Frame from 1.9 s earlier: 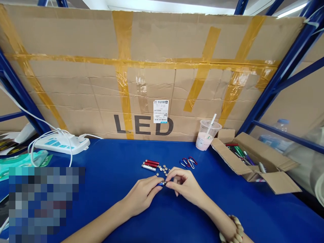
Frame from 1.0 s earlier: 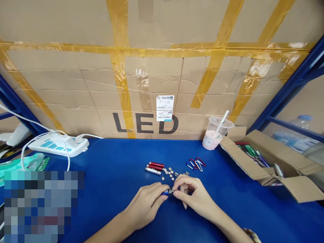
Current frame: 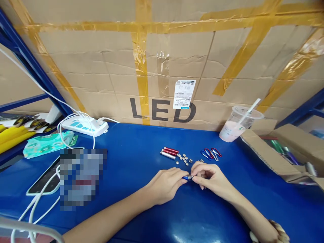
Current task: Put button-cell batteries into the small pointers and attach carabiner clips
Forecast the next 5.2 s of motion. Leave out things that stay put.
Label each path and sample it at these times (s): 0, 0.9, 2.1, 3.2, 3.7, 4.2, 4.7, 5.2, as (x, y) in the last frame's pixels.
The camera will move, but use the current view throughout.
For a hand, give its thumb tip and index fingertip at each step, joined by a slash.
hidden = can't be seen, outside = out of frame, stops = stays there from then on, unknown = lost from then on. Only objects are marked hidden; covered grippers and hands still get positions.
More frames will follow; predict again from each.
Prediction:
blue metal pointer: (187, 178) (188, 178) (186, 176) (182, 171) (184, 174) stops
left hand: (186, 178)/(188, 177) (187, 181)/(188, 178) (185, 180)/(187, 177) (181, 173)/(184, 172) (182, 174)/(187, 173) (183, 174)/(188, 173) (185, 177)/(189, 176) (184, 176)/(188, 176)

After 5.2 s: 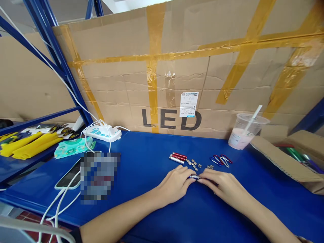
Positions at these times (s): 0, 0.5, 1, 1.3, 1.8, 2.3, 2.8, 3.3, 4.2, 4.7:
blue metal pointer: (194, 177) (194, 177) (193, 175) (193, 176) (194, 176) (196, 176) (197, 177) (198, 176) (190, 173) (188, 172)
left hand: (194, 178)/(198, 178) (194, 178)/(197, 178) (194, 175)/(198, 176) (195, 178)/(198, 177) (196, 179)/(199, 177) (197, 179)/(199, 177) (198, 179)/(200, 177) (199, 180)/(202, 177) (193, 175)/(194, 170) (193, 175)/(194, 170)
right hand: (199, 177)/(197, 182) (198, 178)/(197, 183) (201, 178)/(200, 184) (201, 179)/(199, 183) (201, 178)/(200, 184) (203, 177)/(201, 183) (203, 179)/(200, 183) (204, 178)/(202, 184) (199, 189)/(198, 183) (199, 186)/(197, 184)

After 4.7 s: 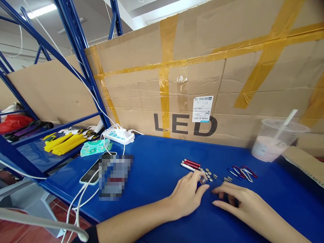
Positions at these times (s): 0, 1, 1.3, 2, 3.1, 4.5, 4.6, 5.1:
blue metal pointer: (201, 182) (206, 184) (205, 184) (210, 189) (210, 186) (211, 188) (211, 189) (210, 192)
silver button-cell battery: hidden hidden (210, 173) (211, 179) (214, 184) (216, 189) (216, 190) (215, 193)
left hand: (207, 186)/(208, 180) (207, 186)/(211, 182) (209, 188)/(212, 184) (213, 195)/(217, 191) (212, 190)/(217, 187) (210, 190)/(218, 191) (210, 190)/(219, 192) (210, 190)/(215, 199)
right hand: (213, 199)/(212, 197) (216, 186)/(216, 186) (214, 174)/(208, 172) (213, 179)/(210, 175) (215, 183)/(211, 184) (211, 191)/(217, 190) (212, 190)/(218, 191) (210, 193)/(216, 197)

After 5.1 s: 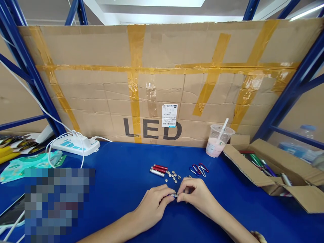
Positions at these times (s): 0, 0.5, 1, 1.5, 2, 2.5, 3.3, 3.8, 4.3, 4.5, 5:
blue metal pointer: (173, 196) (172, 196) (172, 195) (172, 194) (173, 194) (173, 197) (173, 196) (173, 194) (171, 191) stops
left hand: (172, 194)/(177, 202) (173, 194)/(176, 203) (173, 194)/(178, 202) (173, 193)/(177, 199) (173, 193)/(176, 202) (174, 195)/(179, 203) (174, 195)/(178, 204) (173, 193)/(179, 198) (173, 190)/(179, 191) (171, 189)/(175, 189) (172, 190)/(175, 191)
right hand: (172, 197)/(178, 199) (171, 197)/(177, 198) (172, 197)/(178, 198) (172, 196)/(178, 197) (172, 197)/(178, 197) (173, 199)/(179, 201) (173, 199)/(178, 203) (173, 197)/(180, 204) (176, 188)/(178, 202) (174, 189)/(177, 196) (174, 190)/(175, 188)

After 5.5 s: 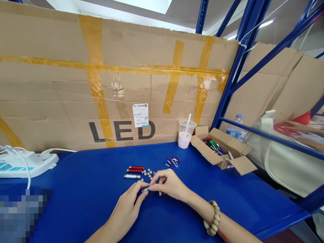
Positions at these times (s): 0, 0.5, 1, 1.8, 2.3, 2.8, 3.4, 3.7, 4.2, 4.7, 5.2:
blue metal pointer: (145, 190) (145, 190) (145, 191) (146, 195) (144, 194) (146, 193) (147, 192) (148, 192) (147, 196) stops
left hand: (147, 190)/(151, 190) (146, 189)/(151, 187) (146, 191)/(150, 193) (146, 194)/(145, 198) (147, 194)/(151, 193) (147, 192)/(152, 193) (148, 193)/(152, 195) (147, 194)/(154, 197) (148, 196)/(153, 201) (148, 196)/(153, 199) (148, 195)/(154, 193)
right hand: (147, 190)/(150, 188) (147, 191)/(150, 187) (146, 192)/(150, 189) (146, 196)/(151, 194) (146, 194)/(151, 194) (147, 196)/(152, 193) (147, 193)/(153, 193) (147, 192)/(154, 193) (148, 195)/(151, 202) (146, 194)/(154, 205) (144, 194)/(156, 204)

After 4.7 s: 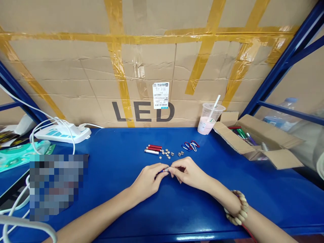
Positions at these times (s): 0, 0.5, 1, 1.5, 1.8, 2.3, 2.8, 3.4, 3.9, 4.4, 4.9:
blue metal pointer: (166, 170) (165, 169) (165, 167) (165, 167) (164, 165) (164, 163) (163, 162) (164, 163) (165, 168) stops
left hand: (168, 170)/(172, 174) (167, 170)/(172, 169) (166, 169)/(172, 164) (166, 168)/(171, 167) (165, 167)/(169, 165) (164, 164)/(169, 163) (163, 162)/(169, 160) (164, 162)/(169, 162) (165, 168)/(167, 171) (164, 168)/(165, 172) (166, 167)/(169, 167)
right hand: (166, 169)/(173, 179) (165, 169)/(174, 178) (165, 167)/(172, 176) (166, 168)/(173, 178) (167, 165)/(173, 174) (166, 166)/(167, 160) (167, 164)/(166, 159) (169, 164)/(168, 162) (168, 165)/(171, 168) (167, 166)/(170, 167) (167, 164)/(171, 165)

